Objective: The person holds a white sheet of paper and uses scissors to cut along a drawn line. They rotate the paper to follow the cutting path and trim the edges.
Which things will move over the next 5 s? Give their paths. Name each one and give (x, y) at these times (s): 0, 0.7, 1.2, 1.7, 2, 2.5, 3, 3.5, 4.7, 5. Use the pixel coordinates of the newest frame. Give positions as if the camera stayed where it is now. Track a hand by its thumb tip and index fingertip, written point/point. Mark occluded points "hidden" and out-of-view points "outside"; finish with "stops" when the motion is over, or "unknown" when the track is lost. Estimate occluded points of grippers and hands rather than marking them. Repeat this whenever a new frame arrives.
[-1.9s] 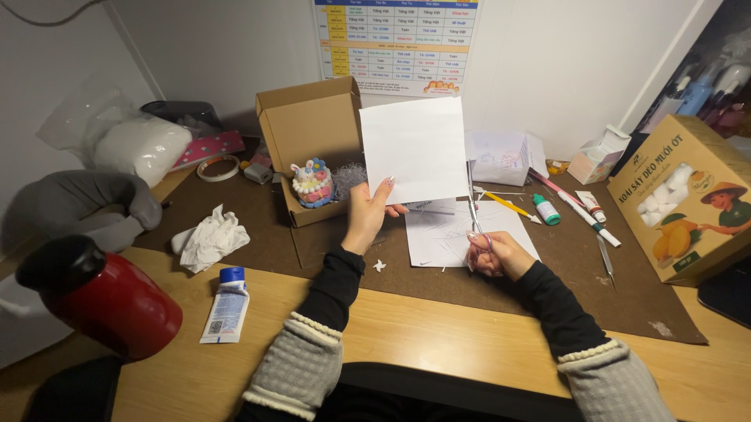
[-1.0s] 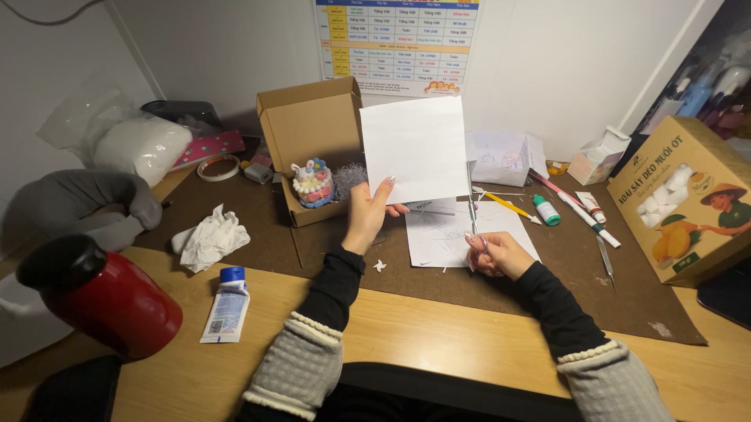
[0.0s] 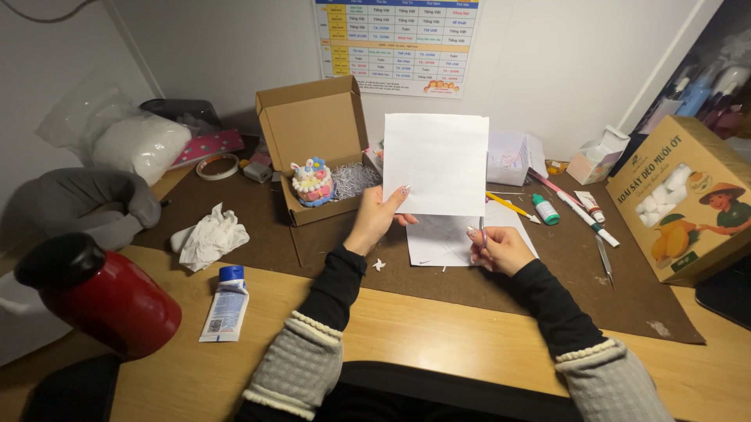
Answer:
white sheet of paper: (435, 164) (454, 183) (418, 155) (415, 152) (413, 151) (412, 151) (437, 169) (437, 168) (408, 153) (410, 152)
left hand: (410, 185)/(412, 197) (423, 197)/(421, 210) (395, 179)/(398, 191) (391, 175)/(394, 189) (389, 175)/(393, 189) (390, 175)/(394, 189) (411, 188)/(412, 199) (413, 187)/(413, 200) (388, 175)/(391, 187) (389, 176)/(391, 189)
right hand: (468, 231)/(472, 250) (486, 226)/(482, 241) (473, 225)/(468, 253) (467, 230)/(466, 257) (468, 230)/(467, 257) (464, 238)/(470, 261) (469, 229)/(469, 246) stops

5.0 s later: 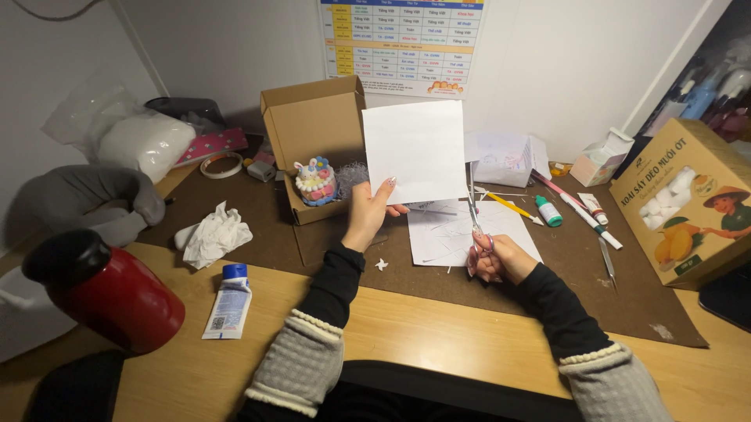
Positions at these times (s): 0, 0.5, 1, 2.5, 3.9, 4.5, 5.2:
white sheet of paper: (414, 152) (418, 153) (417, 153) (451, 186) (415, 155) (433, 169) (450, 186)
scissors with purple handles: (475, 217) (474, 217) (474, 220) (493, 225) (470, 220) (481, 220) (490, 225)
left hand: (392, 176)/(395, 189) (394, 177)/(396, 189) (395, 176)/(399, 190) (422, 200)/(420, 212) (395, 177)/(398, 190) (411, 188)/(411, 201) (422, 202)/(419, 214)
right hand: (472, 230)/(467, 262) (472, 231)/(467, 261) (466, 239)/(472, 262) (483, 225)/(481, 241) (464, 239)/(468, 262) (468, 233)/(469, 253) (480, 226)/(473, 242)

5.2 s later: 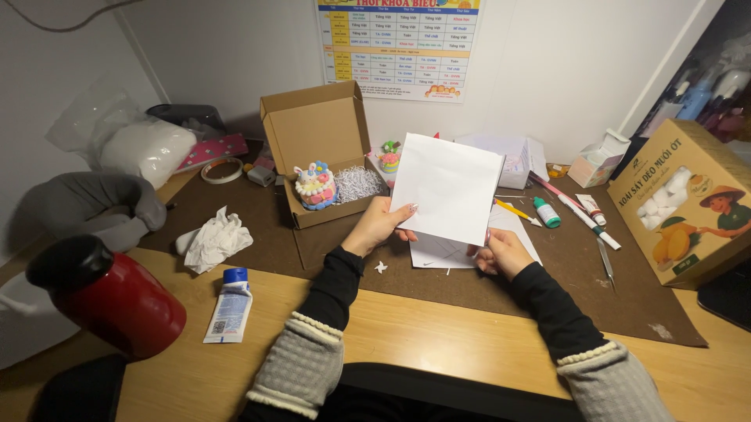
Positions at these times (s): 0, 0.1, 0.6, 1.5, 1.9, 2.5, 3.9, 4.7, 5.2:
white sheet of paper: (447, 189) (447, 189) (437, 180) (412, 159) (413, 159) (413, 158) (447, 189) (411, 158) (413, 159)
scissors with purple handles: (488, 226) (488, 226) (490, 212) (470, 220) (470, 219) (470, 221) (490, 224) (468, 220) (468, 221)
left hand: (420, 204)/(418, 216) (420, 204)/(418, 217) (411, 197)/(411, 209) (392, 181)/(395, 193) (392, 180)/(395, 194) (393, 180)/(397, 194) (421, 204)/(418, 217) (390, 180)/(394, 193) (393, 181)/(396, 194)
right hand: (478, 228)/(472, 244) (479, 229)/(473, 244) (477, 226)/(475, 246) (467, 235)/(466, 265) (468, 235)/(466, 263) (465, 240)/(469, 263) (482, 229)/(478, 244) (466, 234)/(465, 265) (462, 241)/(467, 265)

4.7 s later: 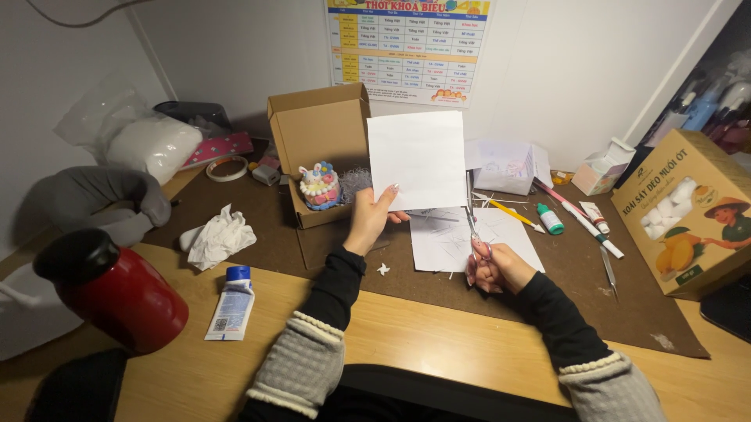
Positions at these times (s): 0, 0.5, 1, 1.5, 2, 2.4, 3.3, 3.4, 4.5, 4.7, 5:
white sheet of paper: (418, 161) (419, 162) (433, 173) (438, 176) (451, 193) (443, 187) (417, 161) (418, 162) (418, 162) (418, 162) (433, 174)
scissors with purple handles: (473, 224) (472, 225) (480, 226) (482, 227) (493, 229) (496, 214) (474, 224) (474, 224) (472, 225) (471, 226) (480, 225)
left hand: (396, 182)/(400, 195) (398, 184)/(401, 196) (411, 192)/(412, 204) (417, 195)/(416, 208) (426, 208)/(423, 221) (417, 201)/(417, 213) (398, 183)/(401, 196) (398, 183)/(401, 197) (398, 182)/(402, 196) (399, 183)/(402, 196) (411, 192)/(412, 205)
right hand: (471, 238)/(469, 269) (466, 245)/(470, 269) (469, 238)/(471, 261) (469, 238)/(471, 260) (484, 232)/(479, 247) (482, 229)/(480, 249) (469, 238)/(468, 269) (469, 237)/(468, 269) (467, 245)/(470, 268) (465, 245)/(469, 268) (468, 238)/(468, 262)

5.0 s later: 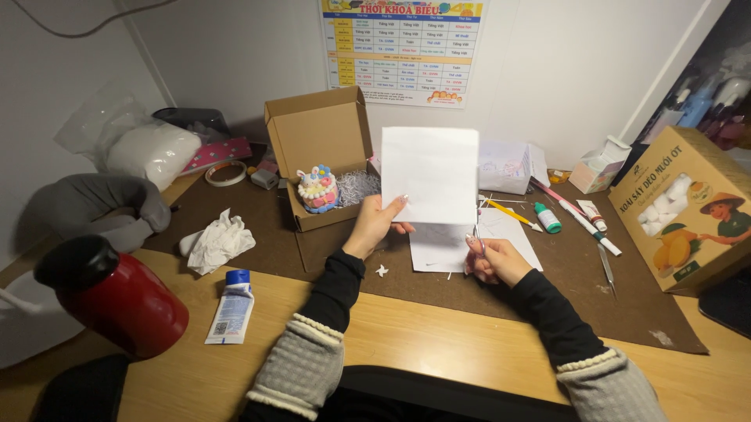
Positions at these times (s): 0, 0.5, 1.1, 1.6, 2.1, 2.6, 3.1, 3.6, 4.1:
white sheet of paper: (429, 175) (434, 179) (446, 191) (449, 199) (413, 165) (411, 161) (411, 161) (428, 174) (427, 172)
scissors with purple handles: (478, 225) (479, 229) (487, 229) (492, 229) (483, 218) (468, 223) (467, 226) (476, 224) (475, 225)
left hand: (408, 194)/(409, 206) (413, 197)/(413, 211) (421, 208)/(418, 221) (422, 213)/(420, 226) (395, 189)/(398, 201) (392, 183)/(396, 196) (393, 183)/(398, 197) (407, 193)/(409, 207) (408, 194)/(409, 205)
right hand: (465, 238)/(466, 262) (467, 238)/(468, 259) (480, 232)/(475, 248) (484, 231)/(480, 247) (476, 229)/(472, 257) (467, 241)/(467, 271) (463, 246)/(468, 269) (467, 239)/(470, 261) (466, 239)/(470, 260)

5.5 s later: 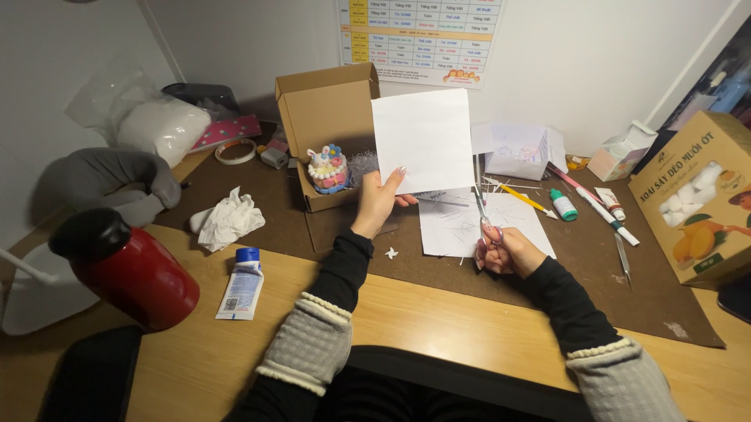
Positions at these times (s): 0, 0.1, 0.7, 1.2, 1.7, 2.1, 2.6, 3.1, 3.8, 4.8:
white sheet of paper: (424, 141) (423, 141) (427, 144) (448, 160) (447, 160) (443, 155) (447, 159) (443, 156) (453, 165) (464, 182)
scissors with purple handles: (481, 207) (482, 208) (481, 212) (494, 212) (491, 213) (492, 206) (494, 208) (491, 208) (498, 210) (509, 211)
left hand: (403, 166)/(408, 178) (403, 166)/(408, 179) (407, 168)/(411, 181) (425, 180)/(425, 191) (424, 179)/(425, 191) (419, 176)/(421, 188) (423, 178)/(424, 190) (421, 176)/(422, 188) (428, 182)/(428, 196) (436, 197)/(433, 209)
right hand: (483, 222)/(479, 251) (482, 223)/(477, 252) (476, 230)/(479, 254) (482, 222)/(480, 245) (480, 224)/(481, 246) (491, 216)/(476, 245) (488, 216)/(479, 245) (484, 218)/(479, 245) (484, 221)/(484, 241) (498, 215)/(495, 230)

